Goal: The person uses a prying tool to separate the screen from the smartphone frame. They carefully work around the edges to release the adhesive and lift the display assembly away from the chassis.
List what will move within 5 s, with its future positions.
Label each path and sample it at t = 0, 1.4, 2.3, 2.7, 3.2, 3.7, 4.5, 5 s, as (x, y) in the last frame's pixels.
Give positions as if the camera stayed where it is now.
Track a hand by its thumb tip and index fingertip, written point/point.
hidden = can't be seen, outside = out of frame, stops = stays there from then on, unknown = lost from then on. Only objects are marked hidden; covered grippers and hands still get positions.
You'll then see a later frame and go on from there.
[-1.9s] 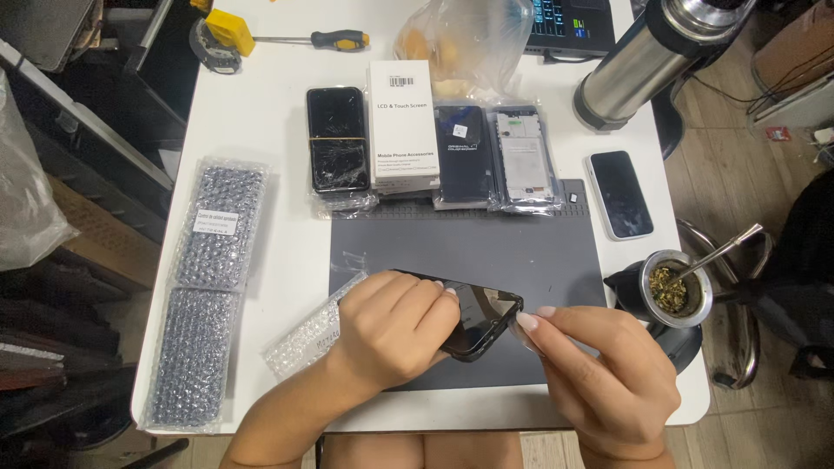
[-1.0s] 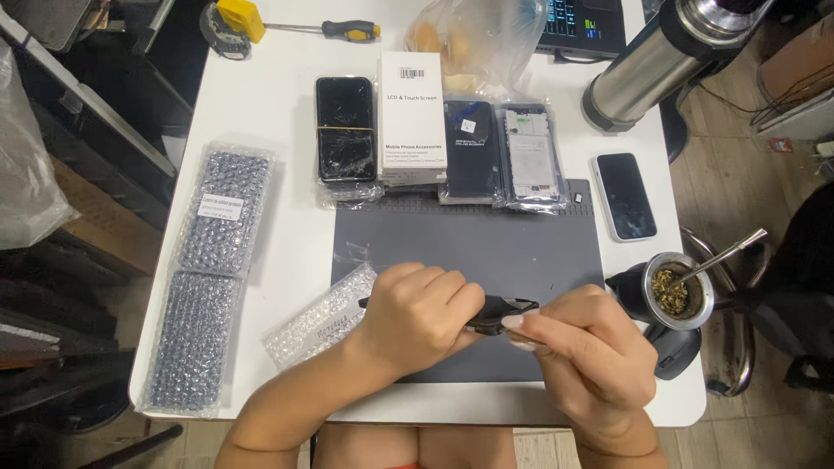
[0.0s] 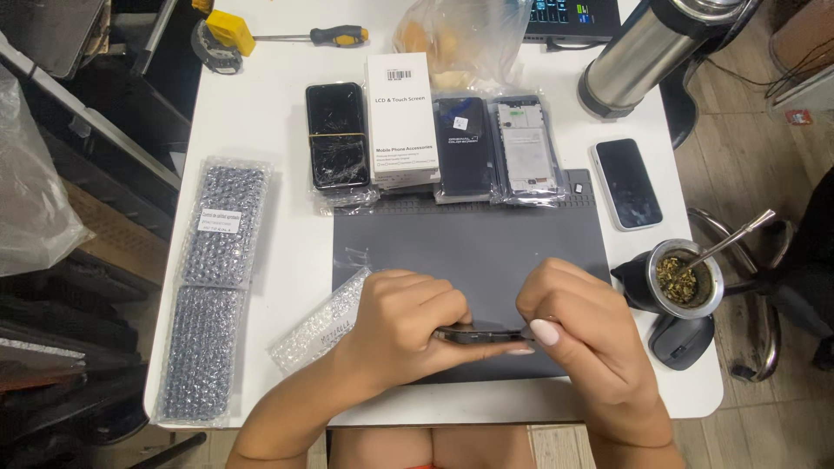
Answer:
black smartphone screen and frame assembly: (467, 332) (478, 331) (481, 358) (472, 338) (472, 331) (455, 325) (451, 320) (447, 320)
small thin metal prying tool: hidden hidden hidden (555, 378) (532, 381) (521, 382) stops
left hand: (526, 349)/(441, 332) (525, 359)/(443, 344) (529, 380)/(463, 351) (479, 322)/(461, 331) (471, 310)/(453, 338) (463, 304)/(451, 330) (455, 299)/(446, 331) (456, 298)/(446, 330)
right hand: (538, 319)/(553, 345) (532, 325)/(549, 349) (565, 367)/(551, 361) (595, 373)/(572, 381) (538, 378)/(543, 376) (536, 371)/(532, 374) (538, 376)/(541, 377) (531, 375)/(534, 373)

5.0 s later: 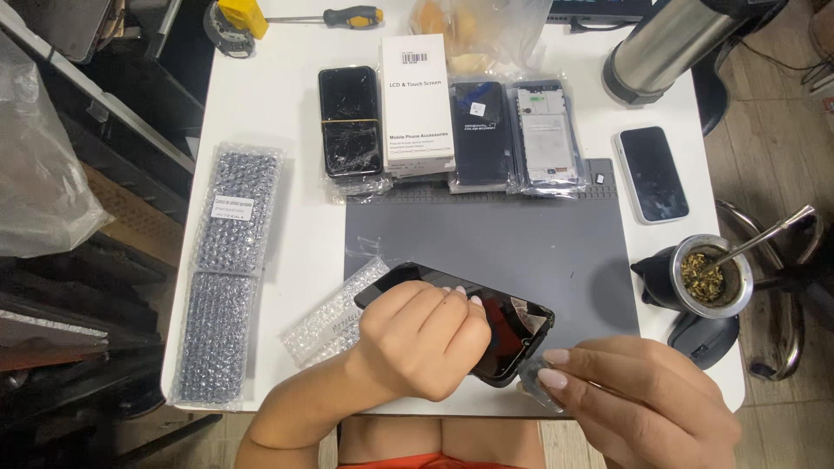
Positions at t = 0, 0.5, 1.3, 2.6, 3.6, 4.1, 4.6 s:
black smartphone screen and frame assembly: (460, 319) (461, 317) (481, 333) (474, 282) (435, 278) (430, 275) (414, 277)
small thin metal prying tool: (540, 384) (537, 379) (557, 399) (610, 301) (538, 345) (501, 366) (493, 359)
left hand: (470, 296)/(459, 329) (479, 299)/(463, 325) (481, 306)/(456, 342) (450, 293)/(409, 214) (444, 251)/(429, 215) (448, 250)/(426, 211) (437, 259)/(404, 213)
right hand: (547, 380)/(551, 378) (559, 374)/(549, 370) (557, 399)/(559, 388) (583, 294)/(640, 324) (509, 389)/(507, 395) (510, 346)/(512, 377) (504, 342)/(506, 371)

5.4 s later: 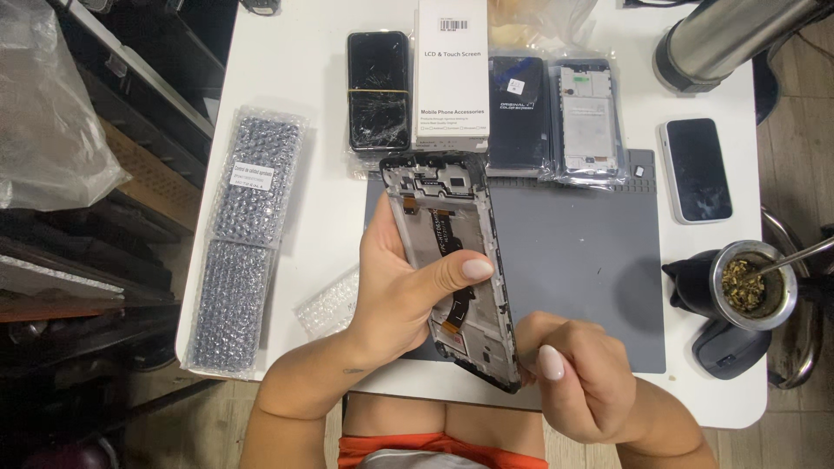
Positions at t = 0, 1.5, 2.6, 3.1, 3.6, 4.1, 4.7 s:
black smartphone screen and frame assembly: (451, 270) (459, 274) (445, 264) (469, 281) stops
small thin metal prying tool: (529, 369) (522, 359) (521, 363) (530, 351) stops
left hand: (486, 256)/(445, 192) (493, 247)/(460, 194) (475, 239)/(439, 182) (505, 265)/(468, 194) (508, 261)/(468, 191) (508, 258)/(471, 192) (507, 264)/(465, 187)
right hand: (551, 355)/(552, 373) (536, 344)/(534, 371) (538, 351)/(537, 374) (545, 339)/(555, 360) (546, 346)/(555, 360) (548, 355)/(551, 357) (546, 356)/(552, 360)

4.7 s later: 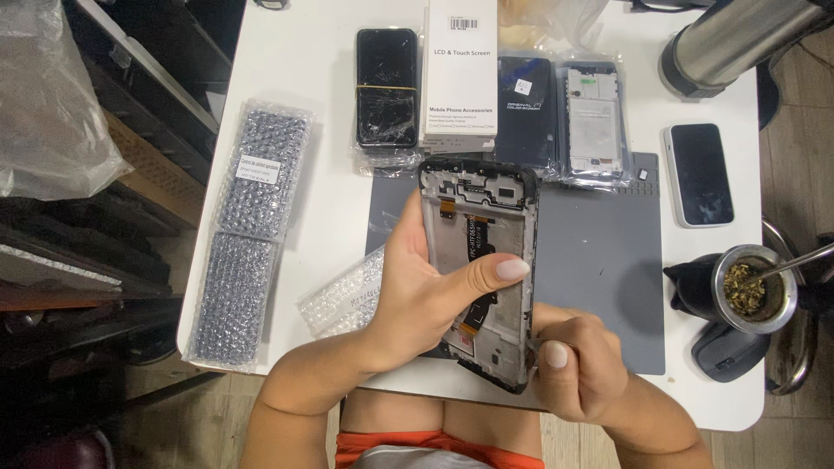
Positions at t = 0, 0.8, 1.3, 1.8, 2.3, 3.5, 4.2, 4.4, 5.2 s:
black smartphone screen and frame assembly: (480, 274) (474, 278) (453, 258) (459, 272) (470, 278) (500, 290) (510, 297) (513, 300) (491, 291)
small thin metal prying tool: (537, 349) (544, 353) (524, 352) (562, 317) (554, 342) (553, 336) (565, 332) (568, 328) (546, 325)
left hand: (521, 258)/(479, 182) (513, 260)/(471, 192) (493, 239)/(447, 172) (494, 256)/(447, 193) (511, 269)/(461, 204) (544, 284)/(500, 217) (548, 284)/(508, 227) (554, 290)/(512, 227) (535, 282)/(481, 219)
right hand: (555, 351)/(559, 356) (563, 346)/(557, 354) (536, 341)/(544, 361) (570, 326)/(529, 316) (558, 342)/(556, 353) (573, 329)/(563, 340) (585, 327)/(568, 352) (587, 324)/(575, 345) (563, 328)/(559, 333)

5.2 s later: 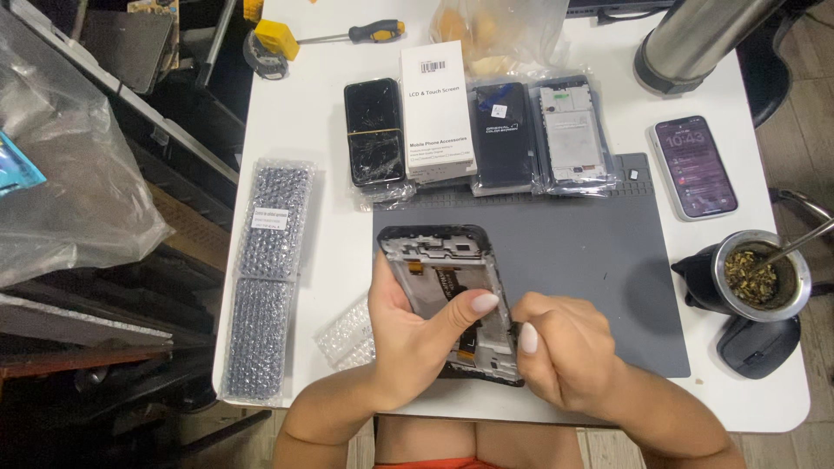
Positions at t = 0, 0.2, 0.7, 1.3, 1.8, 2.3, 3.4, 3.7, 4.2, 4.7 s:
black smartphone screen and frame assembly: (451, 305) (454, 307) (452, 298) (494, 312) (501, 321) (477, 313) (516, 343) (522, 342) (515, 335) (426, 288)
small thin metal prying tool: (516, 332) (518, 334) hidden hidden hidden (539, 314) (588, 332) (602, 323) (587, 318) hidden
left hand: (487, 293)/(438, 241) (490, 295)/(442, 243) (492, 297)/(446, 255) (534, 305)/(488, 257) (543, 319)/(500, 262) (519, 309)/(475, 258) (550, 347)/(519, 286) (556, 353)/(522, 289) (550, 341)/(515, 278) (459, 273)/(420, 230)
right hand: (528, 333)/(532, 339) (533, 334)/(532, 337) (528, 325)/(533, 334) (563, 291)/(573, 313) (583, 292)/(585, 316) (552, 308)/(556, 331) (607, 321)/(603, 348) (627, 316)/(620, 345) (608, 310)/(610, 343) (504, 336)/(514, 352)

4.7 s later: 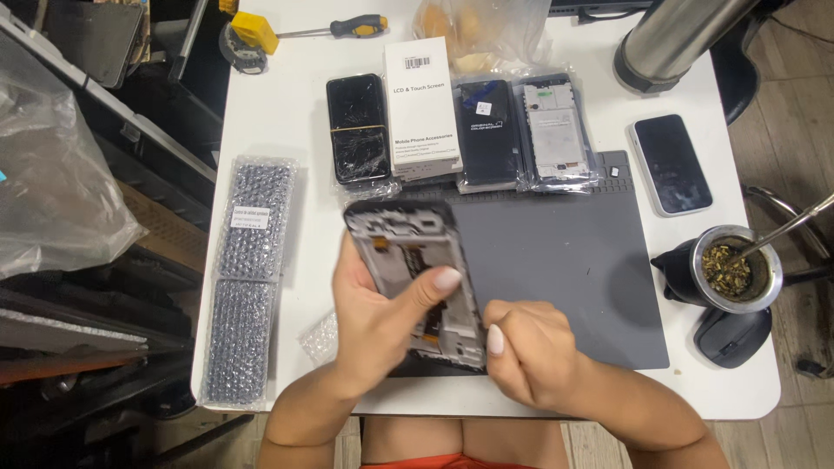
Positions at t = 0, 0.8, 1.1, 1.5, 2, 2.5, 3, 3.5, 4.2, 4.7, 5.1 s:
small thin metal prying tool: hidden hidden hidden (509, 356) (502, 356) (491, 364) (484, 371) stops
left hand: (451, 271)/(411, 228) (427, 265)/(405, 220) (437, 275)/(418, 226) (431, 273)/(405, 219) (430, 269)/(399, 209) (424, 260)/(393, 208) (427, 261)/(392, 199) (423, 259)/(396, 206) stops
right hand: (496, 333)/(506, 348) (543, 379)/(547, 397) (513, 360)/(512, 384) (507, 359)/(505, 374) (502, 351)/(509, 372) (493, 361)/(503, 377) (490, 361)/(501, 378) (488, 369)/(504, 381) (488, 366)/(496, 379) stops

